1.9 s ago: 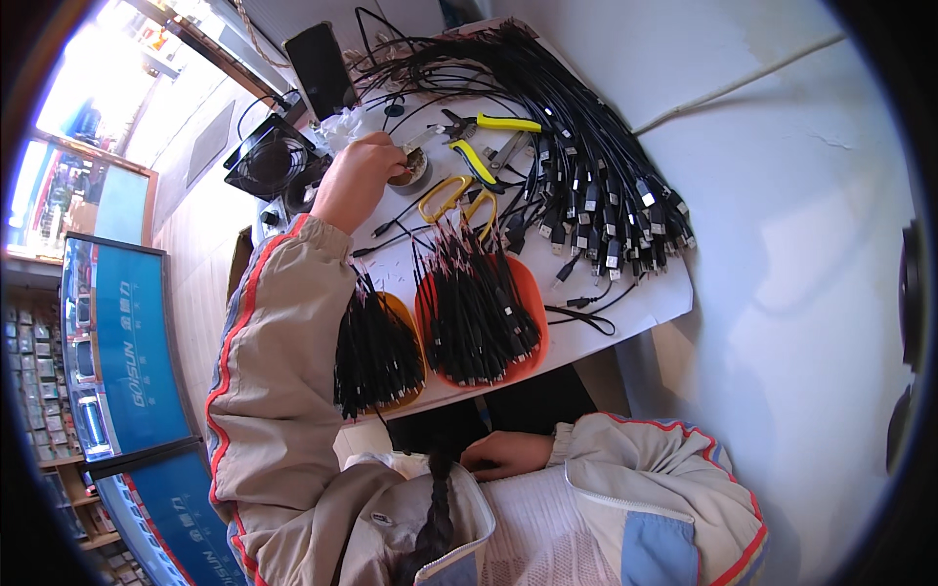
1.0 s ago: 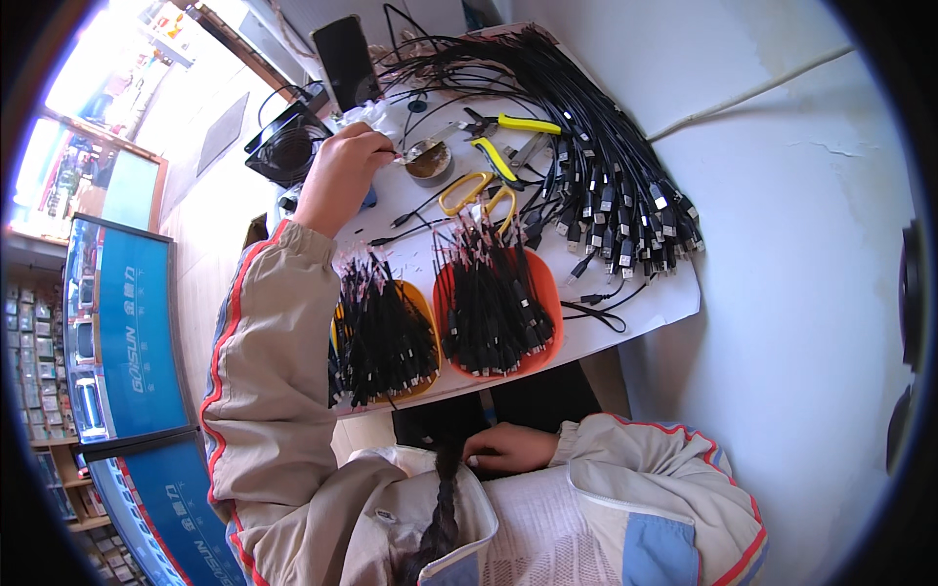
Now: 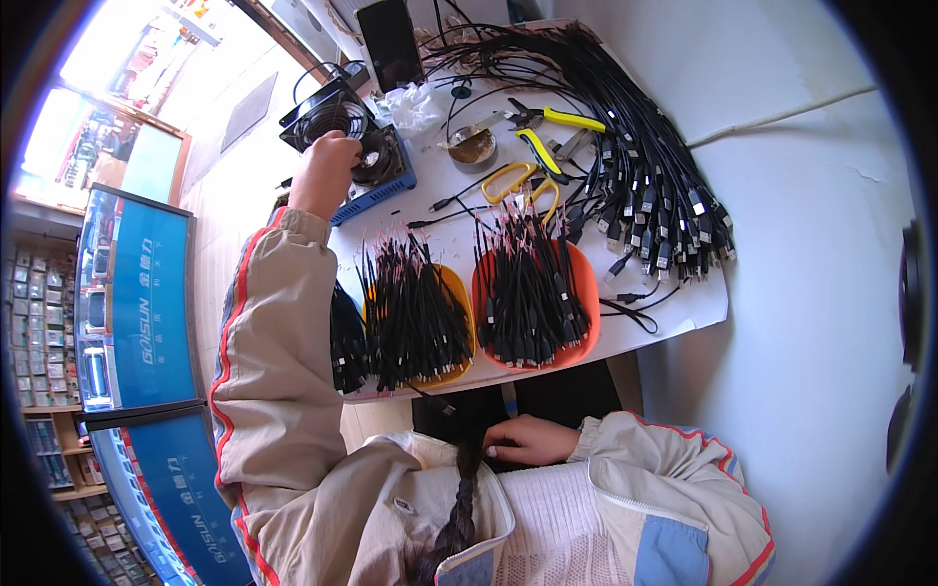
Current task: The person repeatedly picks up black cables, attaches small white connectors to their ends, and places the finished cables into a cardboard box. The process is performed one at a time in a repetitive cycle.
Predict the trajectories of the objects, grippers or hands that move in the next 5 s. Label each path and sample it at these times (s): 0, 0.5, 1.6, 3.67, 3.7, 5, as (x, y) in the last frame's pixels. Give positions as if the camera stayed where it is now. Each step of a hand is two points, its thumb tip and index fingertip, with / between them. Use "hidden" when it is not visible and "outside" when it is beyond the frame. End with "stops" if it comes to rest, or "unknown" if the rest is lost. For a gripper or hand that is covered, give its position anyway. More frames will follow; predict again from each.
black multi-head charging cable: (416, 390) (325, 432) (173, 331) hidden hidden hidden
black cable with stripped wires: hidden hidden hidden (450, 489) (450, 490) (375, 425)
left hand: (353, 158)/(357, 153) (199, 353)/(194, 336) (99, 328)/(102, 317) (451, 493)/(448, 490) (451, 493)/(449, 489) (380, 428)/(382, 420)
right hand: (494, 454)/(486, 450) (494, 439)/(491, 432) (499, 437)/(502, 435) (455, 483)/(447, 463) (456, 485)/(449, 465) (429, 372)/(412, 353)

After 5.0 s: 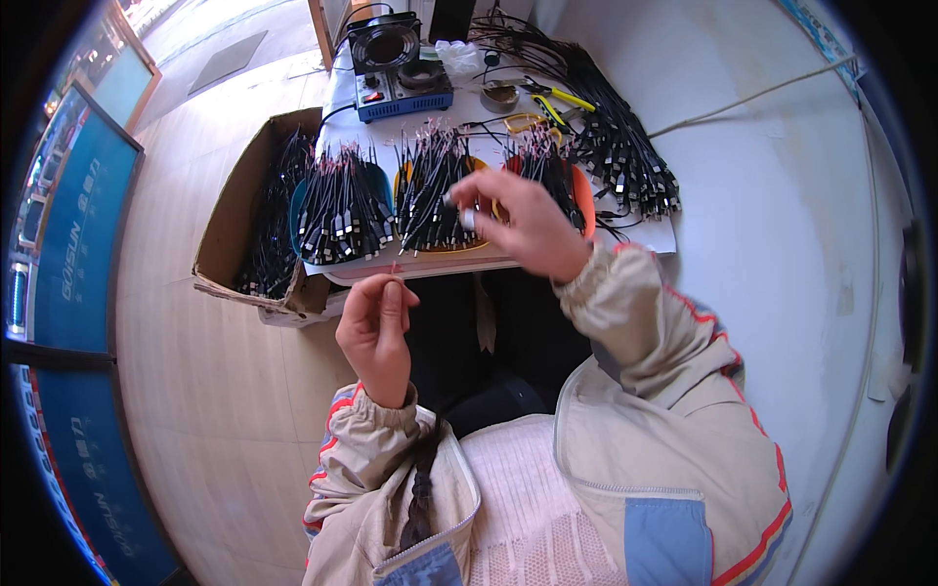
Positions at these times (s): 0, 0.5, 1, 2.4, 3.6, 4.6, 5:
black cable with stripped wires: (394, 287) (431, 272) (413, 275) (551, 342) (557, 338) (527, 300) (521, 293)
short black connector cable: hidden (437, 218) (474, 237) (560, 337) hidden hidden hidden
short black connector cable: hidden hidden hidden hidden hidden (561, 207) (567, 242)
left hand: (400, 289)/(404, 282) (432, 269)/(431, 261) (415, 261)/(416, 253) (547, 331)/(551, 326) (551, 333)/(561, 331) (525, 295)/(530, 293) (517, 266)/(529, 261)
right hand: (470, 226)/(456, 207) (452, 191)/(439, 186) (488, 236)/(475, 225) (580, 330)/(587, 319) (580, 324)/(565, 312) (565, 191)/(570, 193) (572, 224)/(578, 227)

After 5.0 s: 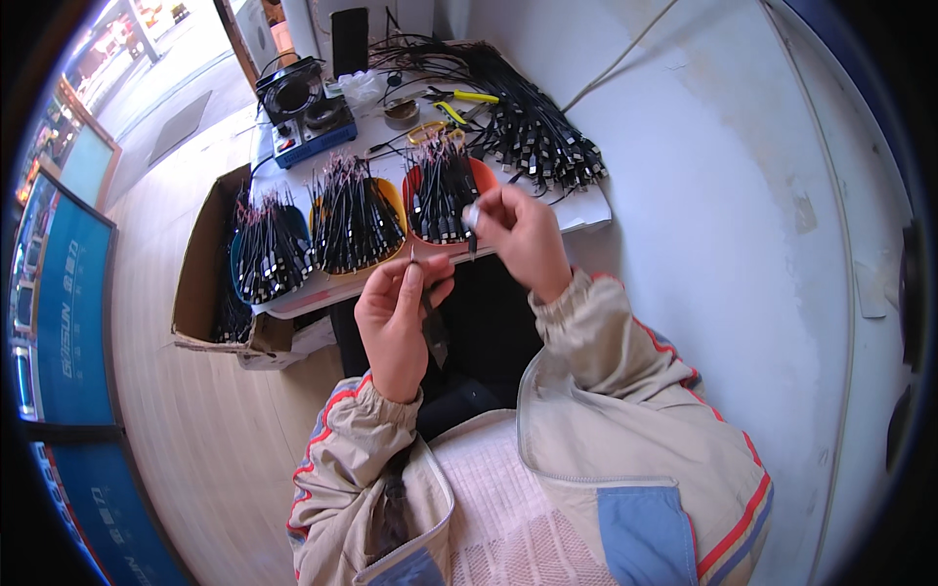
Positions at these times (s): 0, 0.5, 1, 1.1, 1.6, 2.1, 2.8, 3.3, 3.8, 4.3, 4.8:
black cable with stripped wires: (424, 293) (443, 288) (463, 300) (467, 302) (472, 309) (474, 310) (468, 297) (447, 183) (470, 310) (490, 314) (475, 316)
short black connector cable: (472, 234) (451, 311) hidden hidden hidden hidden hidden hidden hidden hidden hidden
left hand: (412, 269)/(426, 262) (441, 277)/(449, 267) (462, 297)/(471, 288) (461, 299)/(472, 291) (468, 309)/(481, 303) (472, 307)/(482, 305) (464, 296)/(475, 304) (445, 145)/(463, 158) (457, 334)/(469, 337) (481, 331)/(492, 322) (465, 318)/(484, 309)
right hand: (471, 216)/(480, 218) (459, 328)/(468, 310) (480, 286)/(477, 274) (484, 283)/(476, 273) (489, 292)/(476, 287) (488, 278)/(470, 277) (566, 138)/(571, 144) (462, 355)/(467, 343) (504, 276)/(479, 269) (514, 284)/(508, 273) (503, 298)/(490, 289)

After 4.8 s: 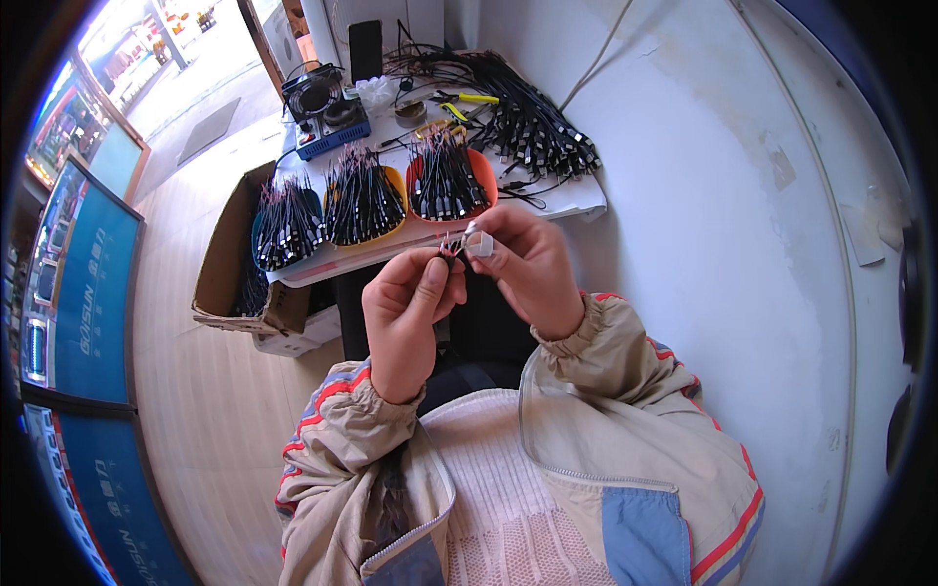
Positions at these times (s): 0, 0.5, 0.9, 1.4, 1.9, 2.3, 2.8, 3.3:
black cable with stripped wires: (448, 261) (468, 277) (471, 291) (465, 292) (453, 316) (460, 295) (455, 307) (457, 312)
left hand: (439, 261)/(458, 257) (463, 281)/(475, 273) (466, 292)/(479, 290) (459, 292)/(471, 300) (446, 314)/(455, 324) (449, 321)/(457, 298) (447, 322)/(450, 307) (449, 325)/(452, 308)
right hand: (472, 244)/(463, 239) (486, 250)/(471, 255) (477, 266)/(457, 268) (471, 261)/(491, 268) (480, 313)/(469, 289) (479, 302)/(476, 295) (481, 309)/(478, 292) (483, 317)/(478, 296)

